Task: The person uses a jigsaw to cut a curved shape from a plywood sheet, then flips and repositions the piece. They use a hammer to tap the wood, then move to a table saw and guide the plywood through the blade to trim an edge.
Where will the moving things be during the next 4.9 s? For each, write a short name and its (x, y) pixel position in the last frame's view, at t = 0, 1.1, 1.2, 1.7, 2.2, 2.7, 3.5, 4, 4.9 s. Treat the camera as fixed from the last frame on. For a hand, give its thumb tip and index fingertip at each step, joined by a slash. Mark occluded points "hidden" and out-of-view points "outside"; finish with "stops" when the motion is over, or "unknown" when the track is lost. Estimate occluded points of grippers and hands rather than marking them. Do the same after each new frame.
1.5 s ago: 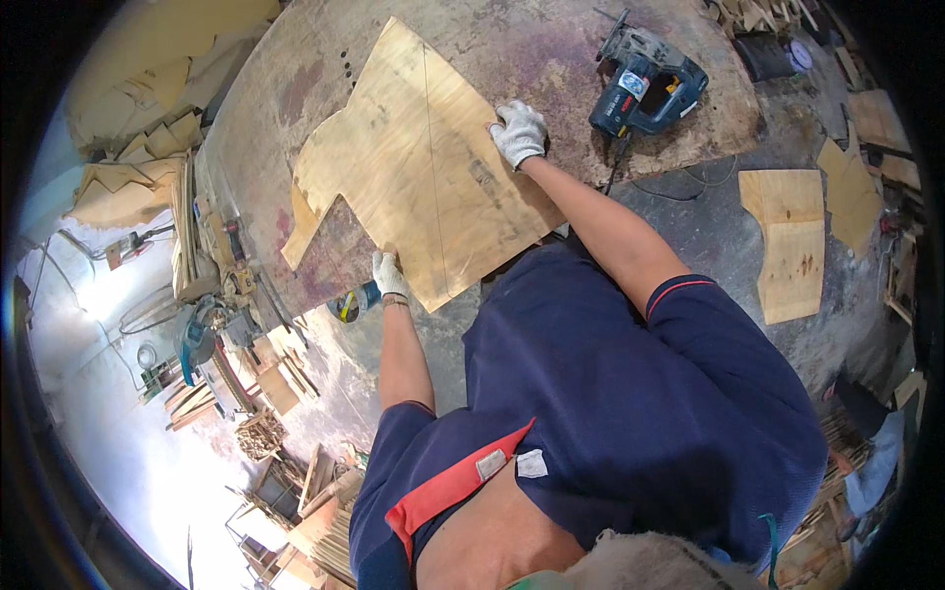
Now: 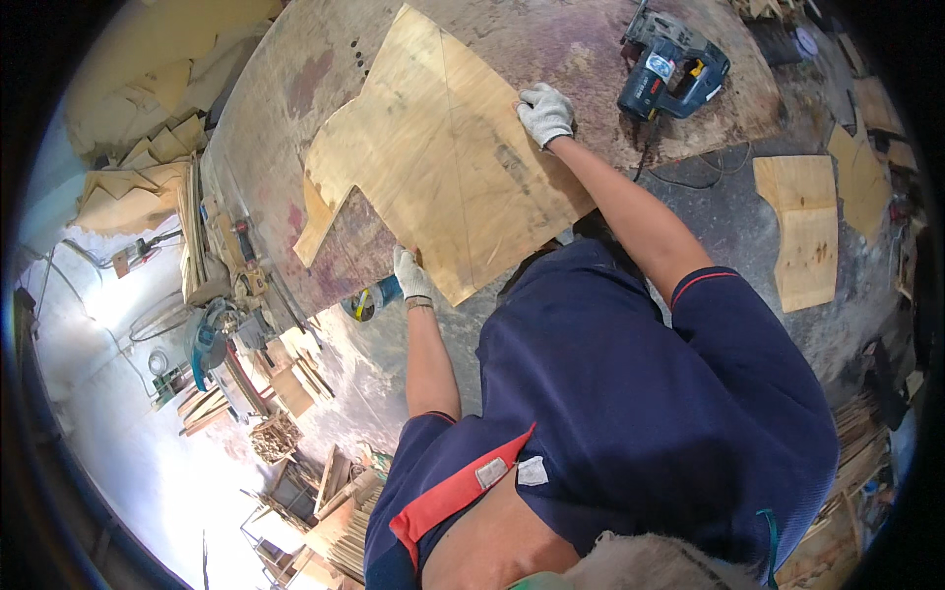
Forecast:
left hand: (411, 251)/(408, 241) (460, 304)/(450, 291) (460, 303)/(451, 291) (458, 302)/(451, 292) (458, 301)/(452, 292) (408, 259)/(404, 264) (388, 226)/(387, 230) (405, 261)/(389, 249) (476, 282)/(471, 272)
right hand: (513, 103)/(520, 97) (611, 199)/(605, 187) (611, 196)/(604, 186) (611, 196)/(609, 190) (611, 195)/(607, 192) (504, 84)/(519, 78) (482, 74)/(487, 69) (535, 90)/(537, 86) (627, 160)/(630, 171)

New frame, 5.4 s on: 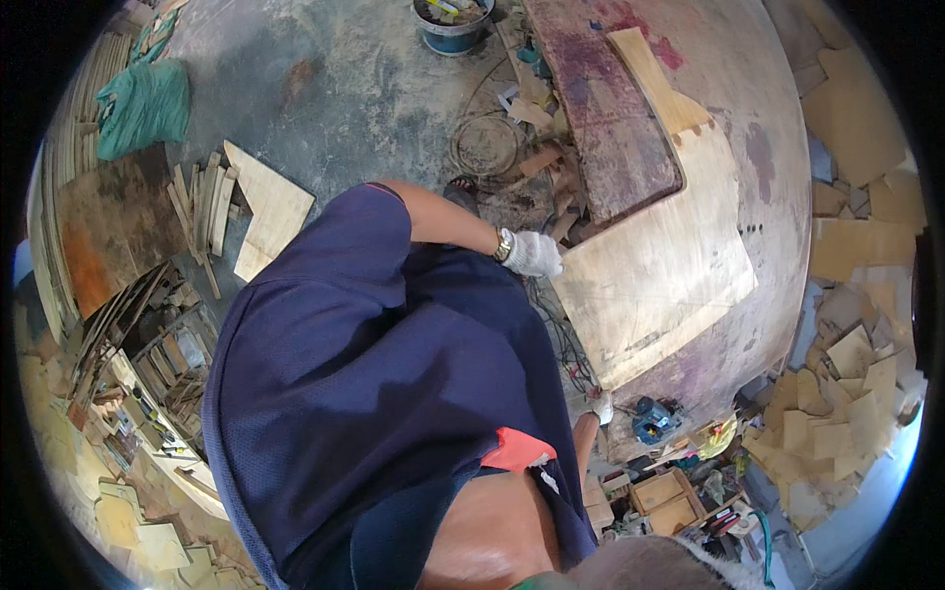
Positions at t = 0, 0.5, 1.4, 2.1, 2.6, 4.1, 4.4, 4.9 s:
shaped plywood stack: (657, 273) (653, 278) (653, 278) (653, 278) (653, 278) (643, 275) (642, 255) (640, 258)
teal nail gun: (530, 59) (530, 59) (465, 93) (597, 324) (639, 408) (679, 360) stops
left hand: (543, 272)/(546, 267) (539, 159)/(533, 146) (469, 96)/(461, 98) (558, 344)/(562, 306) (562, 322)/(568, 292) (535, 214)/(531, 210) (526, 182)/(525, 171) (506, 201)/(526, 194)
right hand: (607, 388)/(603, 386) (562, 402)/(554, 401) (506, 359)/(521, 353) (554, 335)/(610, 307) (624, 396)/(632, 390) (594, 368)/(594, 364) (571, 359)/(572, 354) (565, 355)/(565, 352)

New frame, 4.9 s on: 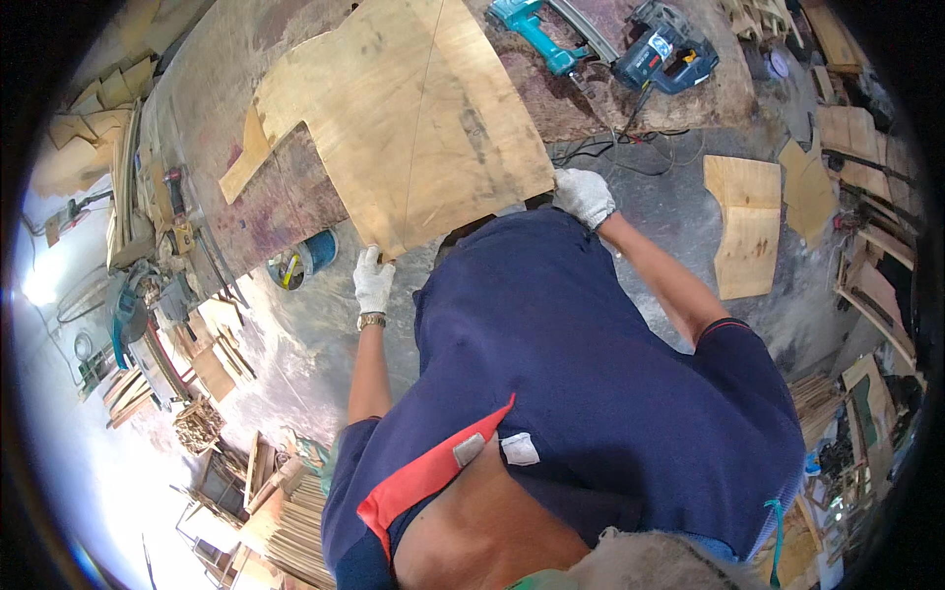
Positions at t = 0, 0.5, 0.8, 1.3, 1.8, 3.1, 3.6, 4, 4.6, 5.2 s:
shaped plywood stack: (413, 125) (415, 121) (406, 120) (402, 112) (393, 109) (404, 119) (410, 126) (427, 123) (430, 115) (423, 126)
teal nail gun: (542, 37) (542, 37) (542, 37) (542, 37) (542, 37) (542, 37) (542, 37) (542, 37) (540, 9) (492, 51)
left hand: (387, 263)/(379, 248) (387, 261)/(378, 250) (342, 209)/(334, 215) (320, 157)/(322, 155) (301, 128)/(308, 122) (305, 131)/(307, 127) (393, 274)/(380, 247) (401, 263)/(383, 245) (400, 234)/(402, 230) (393, 238)/(397, 238)
right hand: (560, 186)/(559, 183) (558, 188)/(559, 180) (495, 75)/(507, 68) (479, 48)/(487, 49) (477, 51)/(484, 51) (487, 50)/(493, 45) (566, 193)/(563, 184) (571, 173)/(575, 165) (530, 24)/(543, 13) (499, 57)/(514, 56)

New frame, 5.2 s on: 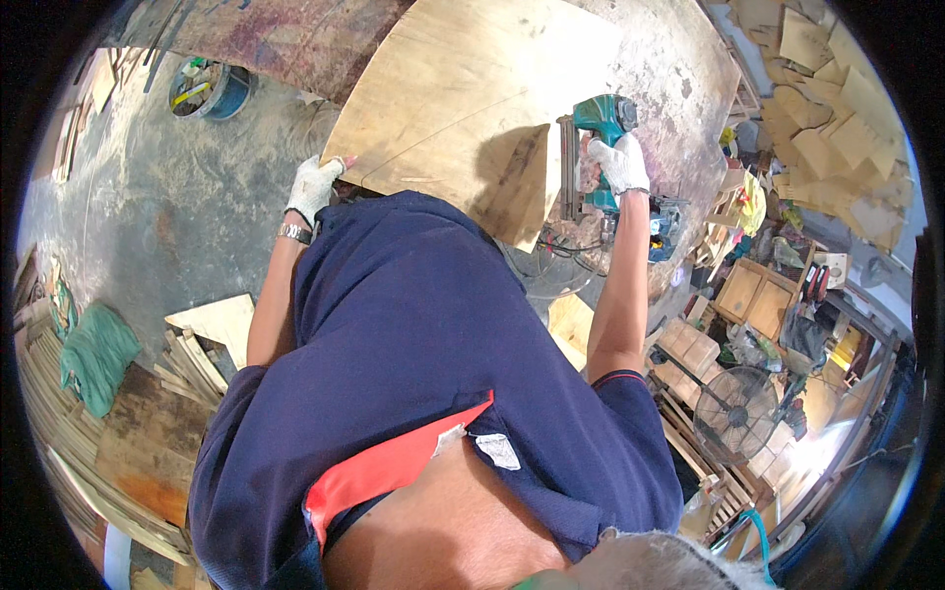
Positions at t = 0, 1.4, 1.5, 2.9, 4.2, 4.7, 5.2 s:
shaped plywood stack: (465, 106) (470, 69) (470, 69) (470, 69) (470, 69) (475, 97) (483, 93)
teal nail gun: (598, 140) (314, 234) (313, 230) hidden hidden hidden hidden
claw hammer: hidden hidden hidden hidden (376, 78) (531, 226) (569, 139)
left hand: (350, 160)/(346, 162) (294, 210)/(330, 191) (273, 226)/(300, 202) (252, 42)/(259, 40) (338, 181)/(340, 156) (371, 147)/(387, 151) (377, 134)/(392, 140)
right hand: (589, 143)/(594, 152) (365, 241)/(347, 194) (351, 224)/(330, 180) (292, 61)/(302, 21) (341, 95)/(338, 100) (517, 242)/(520, 237) (564, 170)/(567, 154)

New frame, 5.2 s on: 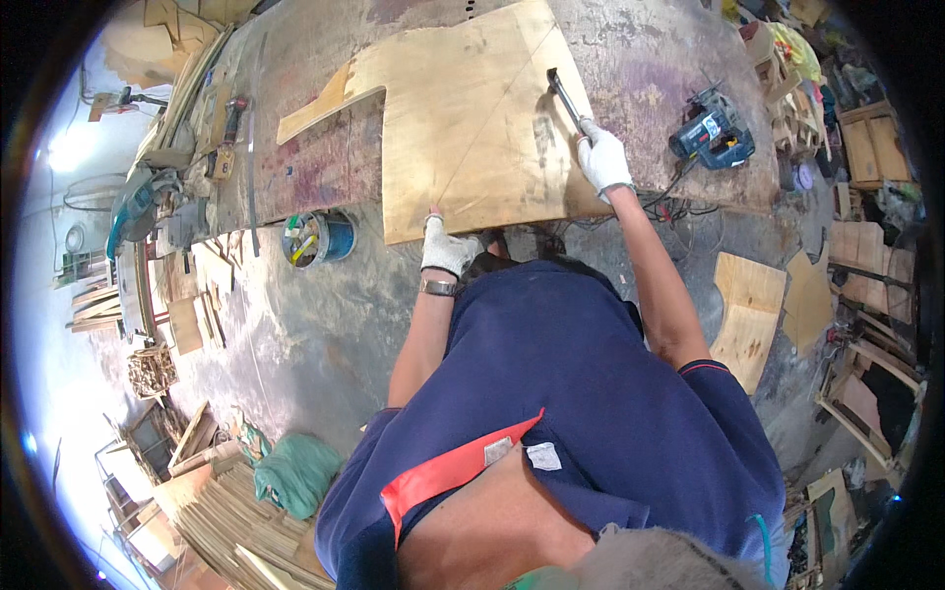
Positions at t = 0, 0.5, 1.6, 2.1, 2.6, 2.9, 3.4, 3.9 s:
shaped plywood stack: (470, 125) (473, 123) (475, 136) (478, 137) (461, 56) outside outside outside
claw hammer: (570, 108) (572, 88) (554, 161) (556, 167) (691, 134) (664, 88) (501, 26) outside
left hand: (432, 202)/(453, 201) (437, 208)/(455, 208) (440, 209)/(459, 212) (450, 214)/(469, 212) (299, 134)/(333, 112) outside unknown
right hand: (586, 134)/(582, 121) (589, 127)/(585, 103) (586, 216)/(581, 189) (581, 221)/(576, 188) (656, 185)/(678, 169) (639, 140)/(642, 140) (498, 57)/(507, 69) outside

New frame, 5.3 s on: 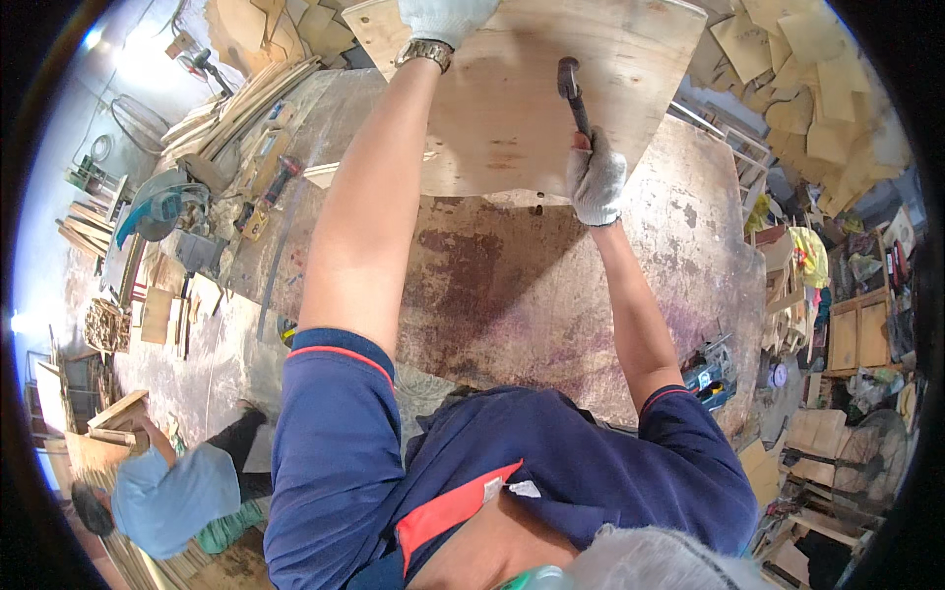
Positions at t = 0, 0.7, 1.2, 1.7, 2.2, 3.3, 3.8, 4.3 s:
shaped plywood stack: (529, 96) (529, 117) (532, 122) (535, 114) (537, 118) (549, 184) (547, 221) (556, 191)
claw hammer: (579, 111) (597, 173) (579, 187) (557, 171) (623, 158) (635, 295) (623, 288) (599, 274)
left hand: outside outside outside outside outside (516, 152)/(468, 132) (512, 224)/(462, 186) (521, 186)/(465, 135)
right hand: (576, 128)/(579, 136) (593, 194)/(595, 194) (581, 205)/(582, 215) (563, 181)/(562, 197) (619, 176)/(606, 193) (631, 306)/(622, 325) (618, 307)/(609, 325) (586, 285)/(592, 269)

